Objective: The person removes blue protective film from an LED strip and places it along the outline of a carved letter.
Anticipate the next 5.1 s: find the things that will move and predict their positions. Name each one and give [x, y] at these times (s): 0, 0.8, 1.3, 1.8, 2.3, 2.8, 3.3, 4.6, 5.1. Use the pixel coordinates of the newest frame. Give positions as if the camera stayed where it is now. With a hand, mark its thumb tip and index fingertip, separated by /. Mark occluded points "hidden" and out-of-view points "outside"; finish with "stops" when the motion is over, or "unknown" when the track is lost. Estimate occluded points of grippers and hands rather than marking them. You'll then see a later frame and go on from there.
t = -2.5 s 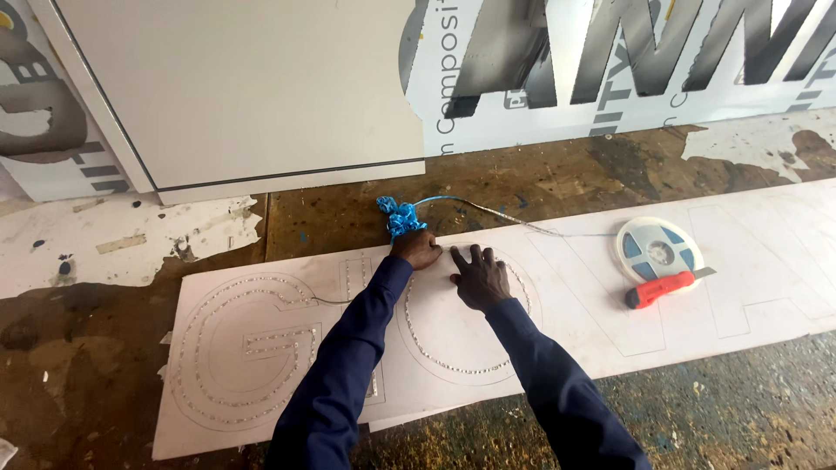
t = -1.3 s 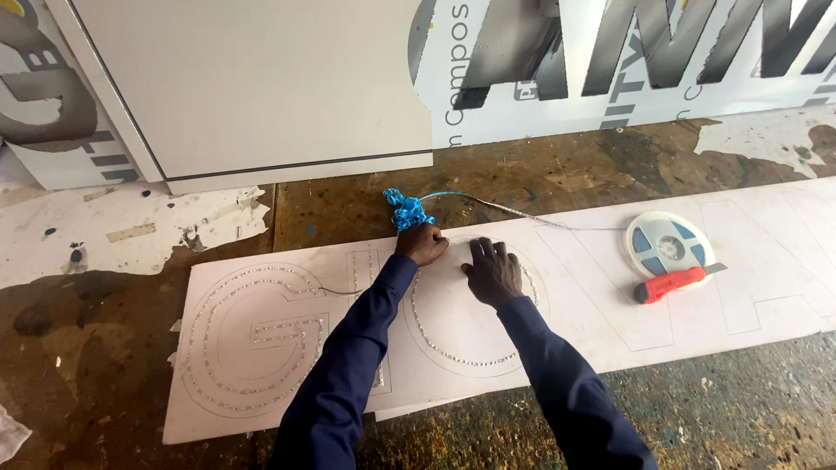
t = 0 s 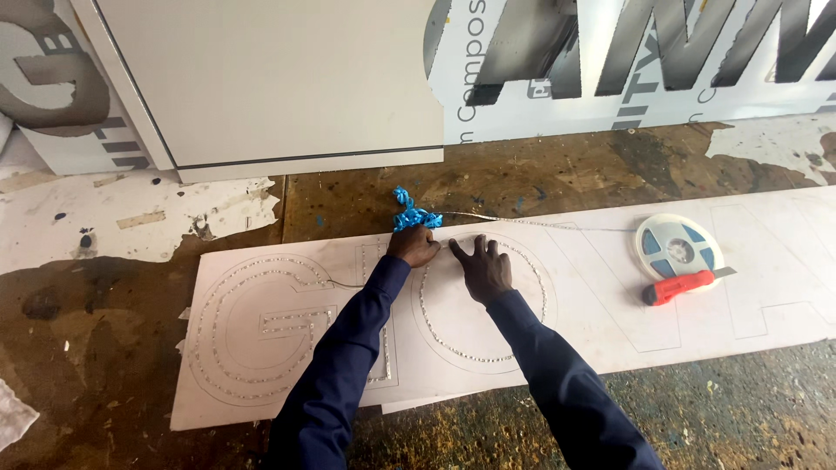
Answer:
blue protective film: [415, 217] [415, 225] [416, 226] [416, 226] [416, 227] [415, 233] [408, 221] [508, 286] [576, 306]
LED strip: [443, 244] [438, 245] [441, 246] [440, 247] [442, 244] [441, 252] [455, 245] [467, 281] [446, 272]
left hand: [437, 245]/[432, 254] [432, 251]/[424, 262] [439, 253]/[426, 254] [435, 248]/[430, 262] [436, 255]/[428, 267] [436, 264]/[428, 275] [452, 255]/[454, 251] [492, 271]/[518, 249] [445, 273]/[462, 266]
right hand: [472, 273]/[453, 243] [474, 272]/[443, 244] [473, 271]/[445, 244] [471, 274]/[455, 242] [472, 274]/[449, 242] [467, 273]/[444, 247] [443, 269]/[443, 239] [493, 296]/[487, 289] [587, 296]/[597, 281]

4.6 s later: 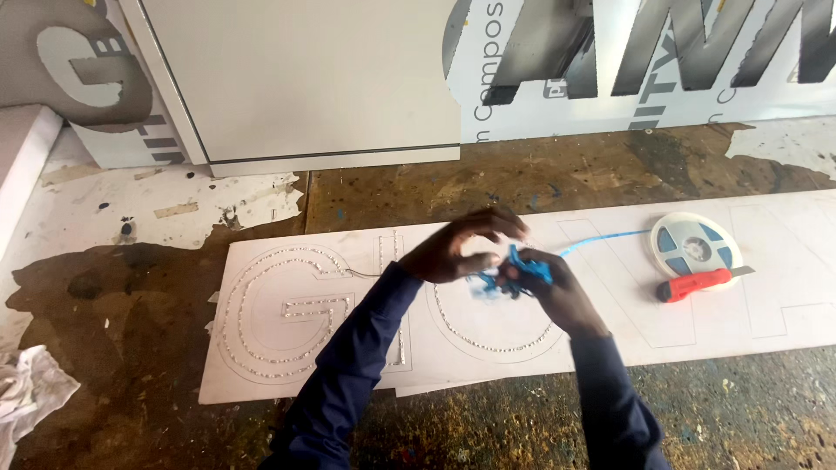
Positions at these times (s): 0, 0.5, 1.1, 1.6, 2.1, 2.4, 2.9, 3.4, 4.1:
blue protective film: [515, 272] [586, 301] [618, 287] [618, 287] [618, 287] [618, 287] [618, 287] [605, 286] [651, 250]
LED strip: [477, 268] [458, 266] [457, 270] [461, 263] [468, 265] [469, 268] [471, 273] [557, 299] [527, 256]
left hand: [500, 257]/[525, 236] [457, 267]/[474, 261] [464, 267]/[465, 271] [467, 251]/[470, 248] [472, 258]/[478, 258] [470, 257]/[474, 258] [478, 261]/[482, 265] [576, 294]/[577, 248] [521, 260]/[525, 254]
right hand: [501, 285]/[496, 277] [598, 292]/[608, 278] [459, 299]/[459, 272] [461, 273]/[466, 262] [477, 269]/[470, 269] [482, 272]/[472, 274] [551, 271]/[553, 237] [607, 284]/[605, 279] [729, 249]/[713, 242]

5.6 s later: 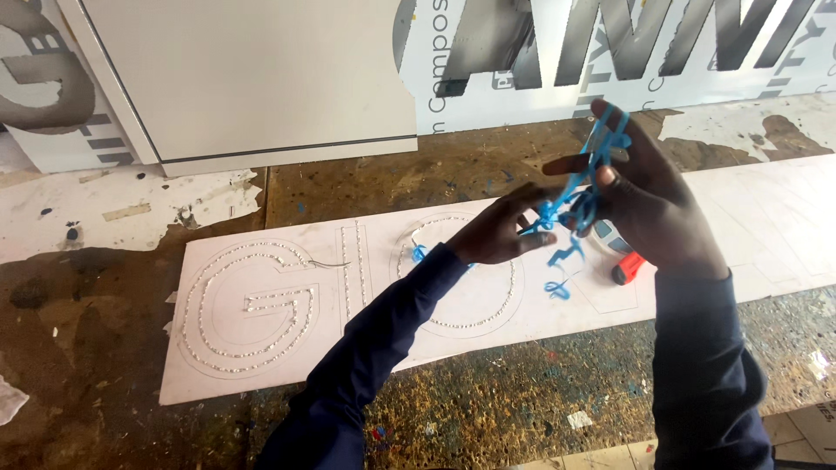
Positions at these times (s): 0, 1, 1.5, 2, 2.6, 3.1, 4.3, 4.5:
blue protective film: [575, 189] [525, 246] [564, 230] [570, 223] [597, 193] [510, 248] [523, 264] [524, 264]
LED strip: [533, 231] [507, 239] [539, 229] [492, 206] [461, 204] [461, 239] [465, 268] [468, 270]
left hand: [553, 241]/[568, 187] [550, 194]/[559, 187] [546, 217]/[554, 218] [478, 205]/[484, 207] [453, 206]/[451, 214] [519, 198]/[518, 210] [445, 278]/[454, 266] [447, 270]/[450, 268]
right hand: [600, 178]/[588, 110] [526, 230]/[533, 220] [574, 211]/[564, 216] [649, 201]/[636, 207] [748, 190]/[750, 183] [548, 259]/[537, 235] [541, 247]/[536, 241] [544, 251]/[538, 244]

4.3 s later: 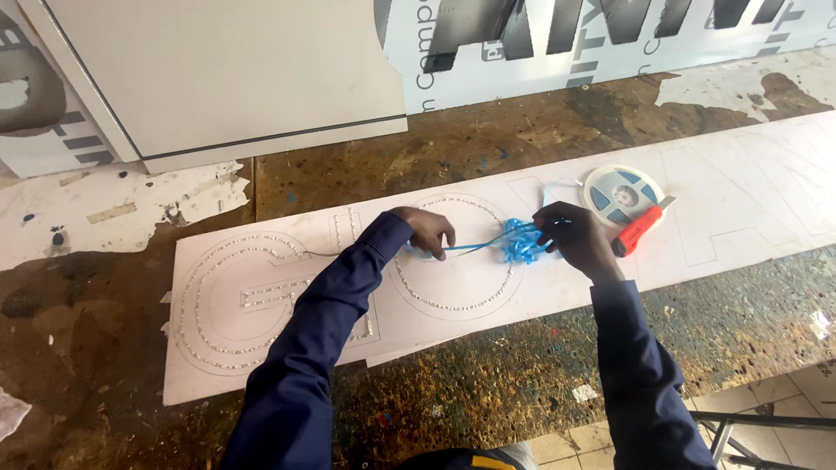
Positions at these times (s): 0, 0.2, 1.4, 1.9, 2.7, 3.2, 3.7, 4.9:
blue protective film: [521, 242] [522, 242] [514, 244] [523, 224] [518, 228] [513, 215] [512, 214] [507, 226]
LED strip: [462, 249] [466, 251] [488, 273] [490, 234] [552, 182] [506, 223] [543, 168] [536, 183]
red utility knife: [639, 228] [639, 228] [639, 228] [639, 228] [639, 228] [659, 217] [634, 238] [541, 250]
left hand: [443, 261]/[451, 247] [445, 252]/[447, 250] [527, 211]/[528, 208] [525, 185]/[529, 184] [542, 191]/[547, 170] [532, 177]/[537, 168] [528, 176]/[533, 170] [523, 187]/[528, 173]
right hand: [538, 224]/[533, 217] [542, 228]/[536, 221] [531, 241]/[524, 236] [568, 228]/[562, 217] [552, 185]/[549, 180] [604, 208]/[623, 197] [640, 225]/[656, 219] [532, 231]/[520, 210]

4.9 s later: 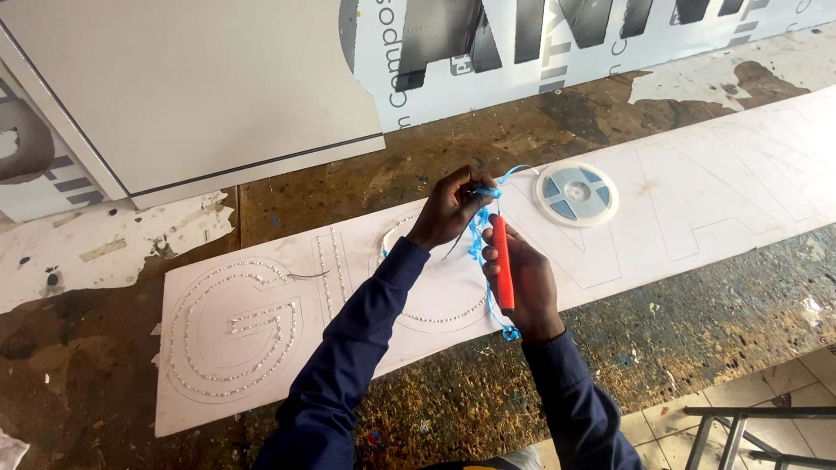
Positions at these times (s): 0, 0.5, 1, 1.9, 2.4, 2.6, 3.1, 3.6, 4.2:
blue protective film: [479, 235] [473, 235] [482, 243] [484, 247] [469, 244] [466, 244] [470, 227] [486, 218] [489, 228]
LED strip: [490, 193] [480, 194] [481, 215] [474, 229] [480, 243] [487, 245] [439, 309] stops
red utility knife: [502, 258] [507, 257] [509, 256] [514, 258] [521, 266] [524, 271] [528, 278] stops
left hand: [492, 196]/[495, 182] [483, 197]/[481, 184] [492, 213]/[494, 215] [490, 229]/[499, 227] [479, 226]/[487, 220] [471, 215]/[479, 209] [484, 199]/[494, 185] [502, 174]/[516, 161] [510, 200]/[518, 183]
right hand: [505, 238]/[494, 218] [506, 238]/[487, 214] [511, 233]/[491, 215] [501, 238]/[511, 216] [509, 248]/[517, 227] [511, 250]/[522, 231] [518, 254]/[548, 227] [475, 265]/[470, 267] [482, 228]/[484, 219]

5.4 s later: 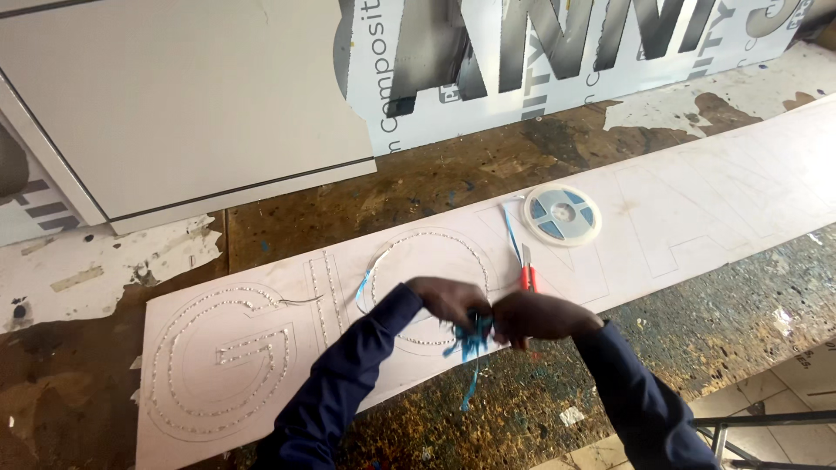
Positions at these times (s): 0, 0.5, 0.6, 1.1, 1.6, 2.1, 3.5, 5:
blue protective film: [472, 338] [439, 147] stops
left hand: [471, 341]/[482, 339] [440, 220]/[450, 201] [436, 255]/[442, 240] [382, 272]/[378, 262] [380, 264]/[380, 261] [383, 257]/[383, 252] [378, 259]/[384, 261] [380, 259]/[384, 247]
right hand: [501, 331]/[496, 338] [496, 232]/[495, 215] [484, 267]/[478, 252] [433, 318]/[425, 306] [429, 322]/[430, 323] [409, 272]/[395, 247] [437, 260]/[418, 240] [383, 272]/[398, 262]

